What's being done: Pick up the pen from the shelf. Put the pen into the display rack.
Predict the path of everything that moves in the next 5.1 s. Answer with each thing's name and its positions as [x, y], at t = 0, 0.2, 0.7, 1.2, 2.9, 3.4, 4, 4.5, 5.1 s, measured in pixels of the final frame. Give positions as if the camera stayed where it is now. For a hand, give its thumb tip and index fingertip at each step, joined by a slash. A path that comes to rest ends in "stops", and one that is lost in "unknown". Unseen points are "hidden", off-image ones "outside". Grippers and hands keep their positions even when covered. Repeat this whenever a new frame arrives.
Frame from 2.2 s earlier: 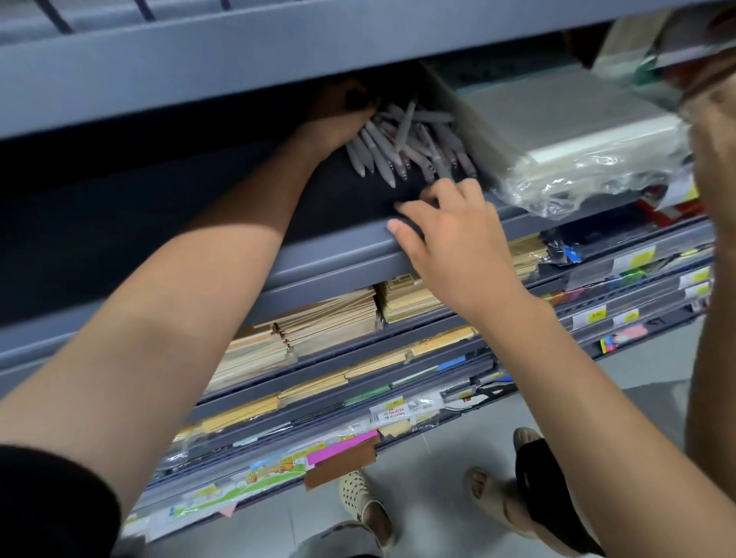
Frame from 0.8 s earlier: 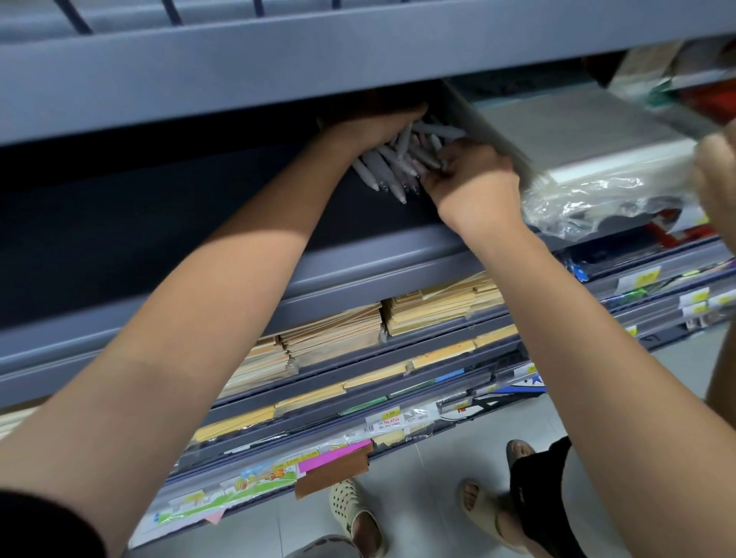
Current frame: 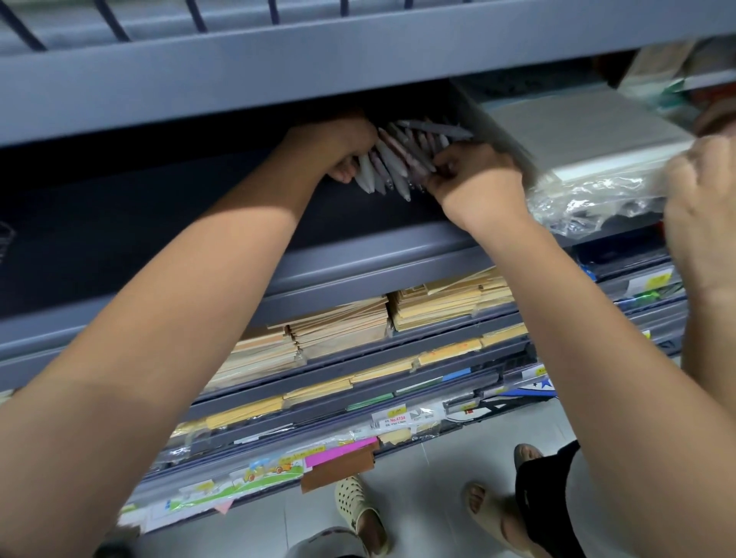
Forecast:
bunch of grey and pink pens: [382, 161] [369, 164] [379, 164] [390, 163] [351, 167] [229, 351] outside outside outside
white pen: hidden hidden hidden hidden [471, 168] [401, 296] outside outside outside
pink pen: hidden hidden hidden hidden [373, 167] [267, 368] outside outside outside
left hand: [351, 143]/[356, 169] [349, 152]/[345, 173] [421, 129]/[404, 193] [412, 161]/[400, 190] [375, 156]/[385, 157] [279, 366]/[273, 334] outside outside outside
right hand: [420, 166]/[431, 168] [428, 165]/[428, 165] [411, 178]/[411, 181] [471, 193]/[468, 195] [472, 197]/[463, 199] [400, 365]/[398, 342] outside outside outside

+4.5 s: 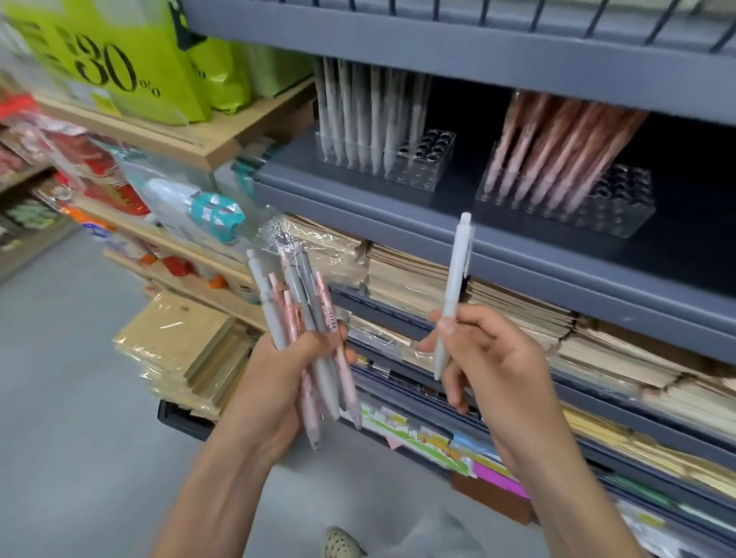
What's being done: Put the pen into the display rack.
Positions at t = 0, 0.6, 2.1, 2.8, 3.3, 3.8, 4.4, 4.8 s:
bunch of grey and pink pens: [304, 339] [284, 230] [276, 230] [330, 238] [425, 277] [453, 295] [431, 290] [397, 281]
white pen: [453, 296] [418, 163] [415, 123] stops
pink pen: [337, 349] [311, 239] [299, 245] [365, 251] [533, 239] [686, 158] [621, 156] hidden
grey pen: hidden hidden hidden hidden hidden [475, 291] [479, 279] [450, 271]
left hand: [337, 343]/[336, 319] [316, 231]/[308, 222] [297, 236]/[306, 227] [364, 255]/[367, 243] [461, 294]/[472, 281] [488, 305]/[491, 292] [476, 297]/[465, 285] [440, 292]/[433, 280]
right hand: [445, 324]/[427, 320] [413, 189]/[408, 193] [412, 129]/[421, 131] [382, 210]/[386, 215] [514, 256]/[515, 237] [689, 173]/[684, 165] [628, 157]/[629, 139] [654, 168]/[640, 146]

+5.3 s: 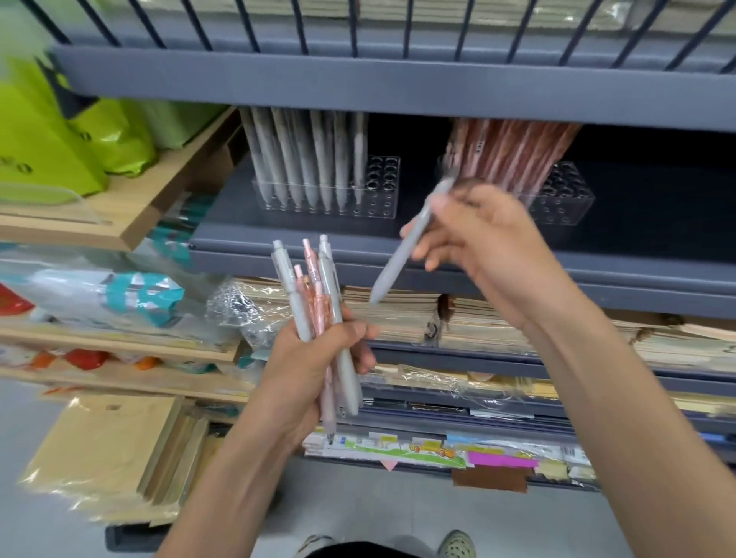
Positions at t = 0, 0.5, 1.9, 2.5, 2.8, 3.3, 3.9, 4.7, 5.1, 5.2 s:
bunch of grey and pink pens: [320, 329] [233, 334] [218, 360] [354, 355] [411, 340] [449, 334] [339, 330] [255, 327] [235, 327] [248, 329]
grey pen: [411, 240] [372, 148] [357, 156] [358, 162] stops
white pen: hidden hidden hidden [374, 347] [446, 320] [515, 270] [437, 154] [390, 149] stops
pink pen: hidden hidden hidden [359, 329] [423, 307] [462, 298] [355, 299] [288, 296] [274, 298] [287, 298]
light grey pen: hidden hidden hidden hidden hidden hidden [347, 333] [267, 327] [253, 324] [265, 324]
left hand: [376, 335]/[353, 319] [277, 327]/[265, 325] [260, 354]/[256, 348] [401, 375]/[389, 356] [451, 342]/[445, 332] [482, 326]/[476, 323] [375, 307]/[366, 303] [282, 312]/[290, 311] [273, 311]/[283, 308] [278, 310]/[298, 309]
right hand: [430, 203]/[424, 213] [381, 125]/[388, 139] [361, 154]/[372, 151] [383, 276]/[378, 281] [466, 257]/[462, 268] [533, 225]/[531, 237] [423, 173]/[424, 154] [393, 133]/[400, 113] [392, 163]/[377, 152] [346, 212]/[340, 216]

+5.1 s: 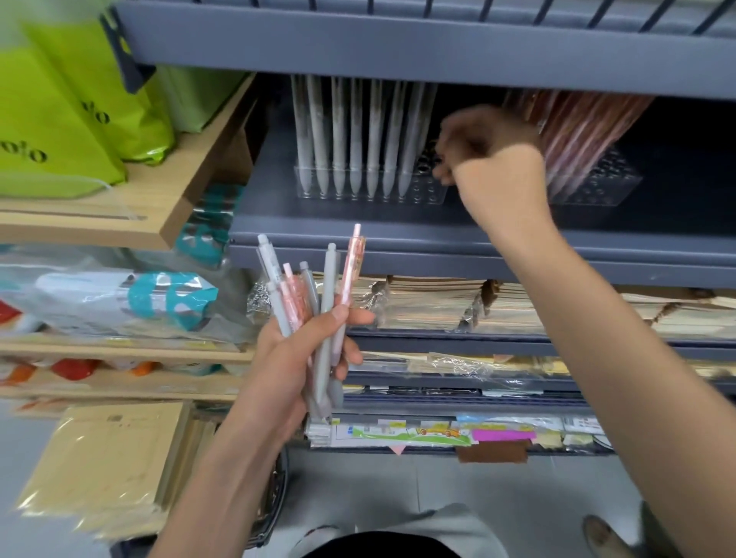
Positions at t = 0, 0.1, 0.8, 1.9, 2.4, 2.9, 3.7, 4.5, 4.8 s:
bunch of grey and pink pens: [308, 327] [317, 328] [440, 303] [534, 300] [495, 307] [435, 330] [329, 319] [336, 306] [336, 309]
pink pen: [347, 293] [356, 292] [624, 172] [618, 137] hidden hidden hidden hidden hidden
light grey pen: [327, 322] [334, 321] [458, 298] [553, 292] [516, 300] [469, 324] [479, 124] [429, 130] hidden
grey pen: hidden hidden hidden hidden hidden [461, 335] [351, 318] [362, 306] [371, 308]
left hand: [346, 307]/[358, 303] [352, 306]/[364, 303] [475, 283]/[477, 287] [569, 274]/[562, 286] [535, 281]/[518, 296] [488, 320]/[481, 329] [359, 293]/[361, 299] [360, 278]/[376, 279] [371, 288]/[376, 287]
right hand: [451, 144]/[436, 133] [412, 198]/[407, 202] [670, 160]/[673, 148] [639, 103]/[618, 107] [682, 131]/[663, 128] [484, 270]/[483, 275] [498, 126]/[492, 125] [439, 116]/[443, 109] [447, 149]/[441, 141]

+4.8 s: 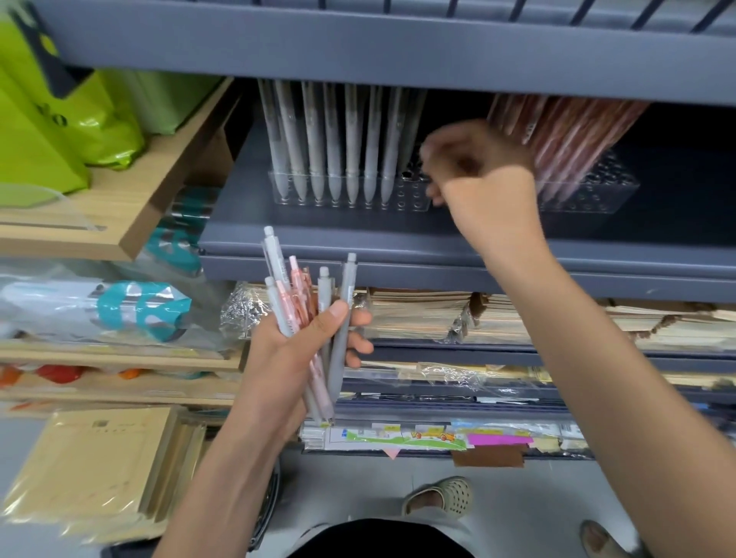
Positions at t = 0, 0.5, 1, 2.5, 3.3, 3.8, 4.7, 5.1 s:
bunch of grey and pink pens: [306, 328] [330, 333] [325, 331] [332, 347] [311, 339] [314, 347] [310, 353] [317, 350]
grey pen: [343, 327] [401, 269] [478, 153] [415, 137] [415, 137] hidden hidden hidden
grey pen: [323, 334] [351, 341] [348, 338] [368, 360] [491, 135] [415, 143] [411, 147] [412, 150]
pink pen: hidden hidden hidden [343, 337] [323, 325] [328, 346] [330, 344] [340, 339]
left hand: [343, 305]/[350, 303] [371, 307]/[382, 304] [356, 300]/[372, 308] [366, 313]/[386, 312] [328, 297]/[358, 319] [348, 317]/[351, 331] [346, 323]/[345, 336] [355, 321]/[352, 336]
right hand: [429, 154]/[423, 146] [437, 211]/[428, 210] [478, 152]/[470, 150] [380, 292]/[377, 294] [494, 128]/[496, 126] [413, 126]/[428, 123] [417, 142]/[413, 137] [414, 194]/[405, 190]

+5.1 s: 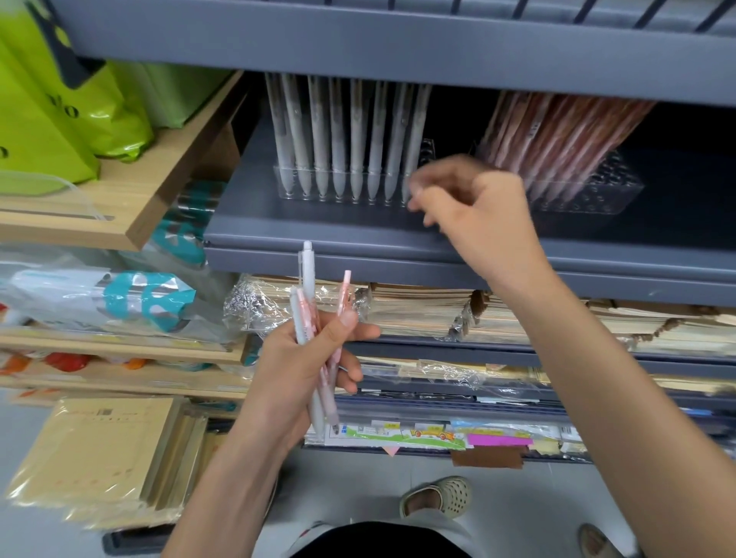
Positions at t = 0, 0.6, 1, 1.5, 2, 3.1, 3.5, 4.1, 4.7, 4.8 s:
bunch of grey and pink pens: [316, 342] [418, 325] [503, 320] [528, 323] [495, 332] [390, 340] [381, 341] [468, 338] [527, 357] [529, 359]
pink pen: [339, 331] [450, 315] [580, 253] [717, 151] [615, 159] stops
pink pen: [320, 357] [426, 346] [502, 320] [534, 326] [507, 329] [411, 330] [421, 320] [689, 197] [640, 128] [622, 127]
left hand: [355, 315]/[352, 330] [464, 310]/[468, 317] [551, 297]/[544, 307] [538, 272]/[535, 312] [507, 306]/[517, 319] [404, 315]/[415, 321] [399, 311]/[417, 326] [489, 303]/[508, 306] [531, 321]/[550, 320] [534, 322]/[551, 322]
right hand: [417, 190]/[408, 186] [472, 262]/[464, 270] [600, 250]/[582, 249] [722, 150]/outside [631, 137]/[623, 126] [500, 244]/[496, 245] [431, 274]/[431, 271] [670, 200]/[671, 193] [664, 128]/[635, 129] [632, 127]/[624, 103]

